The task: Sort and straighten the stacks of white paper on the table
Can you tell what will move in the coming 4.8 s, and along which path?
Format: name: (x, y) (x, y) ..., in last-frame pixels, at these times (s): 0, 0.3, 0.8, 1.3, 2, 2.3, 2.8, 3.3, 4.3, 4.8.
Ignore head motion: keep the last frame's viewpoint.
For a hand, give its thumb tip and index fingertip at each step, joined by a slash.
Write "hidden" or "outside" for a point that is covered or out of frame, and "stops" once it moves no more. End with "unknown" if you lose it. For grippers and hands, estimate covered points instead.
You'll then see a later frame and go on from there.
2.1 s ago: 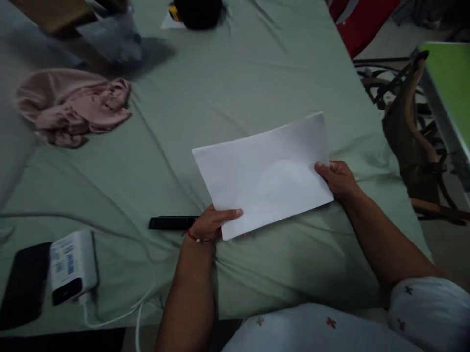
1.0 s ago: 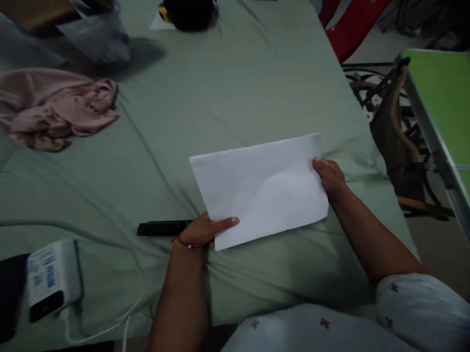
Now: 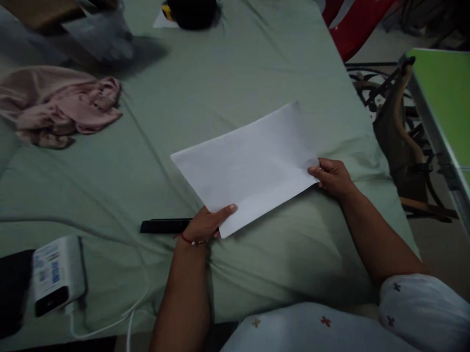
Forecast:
stack of white paper: (250, 170) (250, 170) (247, 171) (247, 170) (264, 181) (292, 181) (291, 194) (280, 213) (282, 246) (278, 232)
black stapler: (167, 226) (167, 226) (167, 226) (167, 226) (167, 226) (167, 226) (169, 226) (195, 229) (196, 255) (194, 257)
left hand: (240, 205)/(228, 221) (241, 206)/(229, 218) (238, 205)/(227, 218) (238, 206)/(232, 215) (243, 213)/(235, 219) (249, 205)/(244, 214) (177, 231)/(182, 219) (183, 239)/(197, 225) (194, 276)/(195, 249) (182, 274)/(196, 246)
right hand: (308, 169)/(312, 176) (308, 169)/(310, 175) (313, 164)/(311, 168) (313, 169)/(309, 167) (308, 189)/(304, 184) (326, 207)/(326, 196) (322, 229)/(325, 220) (313, 241)/(318, 235) (321, 278)/(324, 272) (310, 261)/(313, 254)

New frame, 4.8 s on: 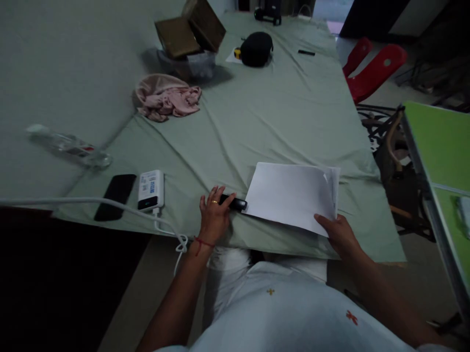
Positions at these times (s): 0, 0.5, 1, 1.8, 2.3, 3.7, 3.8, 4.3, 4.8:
stack of white paper: (292, 197) (287, 195) (306, 200) (319, 207) (293, 181) (296, 169) stops
black stapler: (231, 202) (231, 202) (216, 197) stops
left hand: (224, 208)/(235, 194) (230, 222)/(242, 200) (211, 198)/(218, 190) (209, 241)/(203, 226) (259, 187)/(258, 190) (256, 190)/(252, 195) (260, 193)/(254, 196) (257, 190)/(254, 196) (255, 191)/(254, 191)
right hand: (313, 216)/(315, 216) (313, 206)/(313, 211) (335, 212)/(335, 216) (348, 223)/(346, 227) (323, 189)/(325, 194) (329, 182)/(332, 188) (330, 181)/(332, 187) stops

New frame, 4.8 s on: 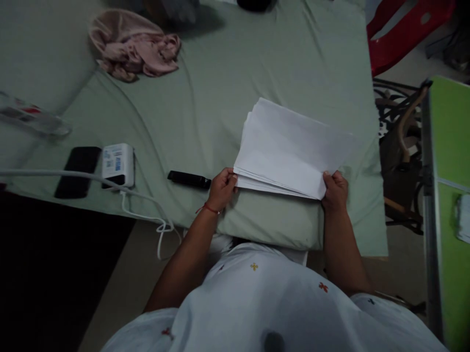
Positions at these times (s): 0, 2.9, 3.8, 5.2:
stack of white paper: (289, 152) (278, 172) (283, 169) (262, 172)
left hand: (239, 176)/(238, 176) (238, 193)/(235, 177) (243, 183)/(240, 185) (244, 202)/(240, 200)
right hand: (324, 172)/(324, 174) (308, 187)/(314, 174) unknown

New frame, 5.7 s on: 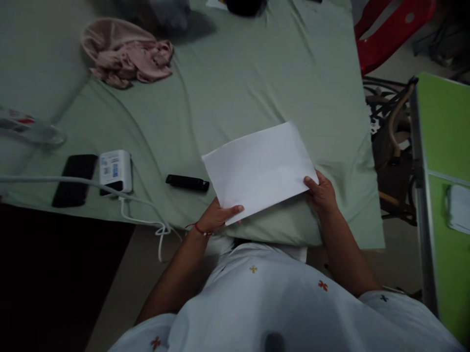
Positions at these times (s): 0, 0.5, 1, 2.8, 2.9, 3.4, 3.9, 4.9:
stack of white paper: (261, 171) (271, 181) (273, 173) (252, 169) (252, 171) (249, 170) (282, 185) (275, 173)
left hand: (246, 207)/(241, 202) (246, 213)/(244, 200) (238, 198)/(233, 211) (192, 202)/(194, 179) (192, 202)/(194, 178) (195, 202)/(193, 178) (219, 189)/(224, 184) (237, 188)/(239, 185)
right hand: (304, 177)/(303, 170) (306, 182)/(304, 185) (300, 189)/(301, 187) (273, 187)/(276, 189) (273, 187)/(275, 188) (275, 182)/(277, 184) (310, 195)/(312, 197) (311, 173)/(314, 180)

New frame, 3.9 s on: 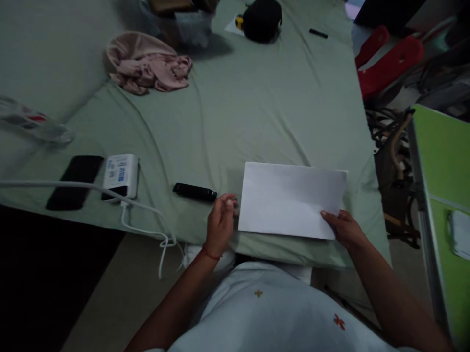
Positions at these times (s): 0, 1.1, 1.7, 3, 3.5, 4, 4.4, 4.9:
stack of white paper: (291, 200) (284, 187) (290, 182) (291, 182) (291, 182) (291, 180) (293, 179) (294, 183)
left hand: (229, 201)/(233, 196) (246, 201)/(247, 197) (249, 202)/(247, 201) (245, 192)/(246, 197) (242, 188)/(239, 201) (244, 190)/(243, 196) (243, 189)/(242, 198) (242, 187)/(240, 199)
right hand: (321, 212)/(321, 215) (319, 190)/(322, 197) (323, 189)/(320, 188) unknown

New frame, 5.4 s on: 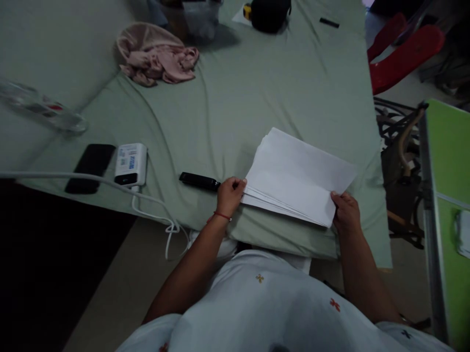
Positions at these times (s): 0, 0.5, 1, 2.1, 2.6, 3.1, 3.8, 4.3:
stack of white paper: (297, 178) (302, 155) (296, 165) (294, 176) (292, 174) (284, 168) (283, 169) (280, 176)
left hand: (245, 179)/(243, 187) (250, 164)/(250, 165) (251, 181)/(245, 176) (256, 187)/(254, 181) (257, 187)/(252, 182) (257, 191)/(254, 193) (261, 205)/(250, 206) (251, 192)/(248, 202)
right hand: (329, 191)/(330, 191) (340, 177)/(338, 182) (326, 181)/(330, 180) (319, 188)/(322, 180) (314, 185)/(320, 176) (315, 176)/(318, 176) (312, 177)/(315, 186) (311, 190)/(314, 193)

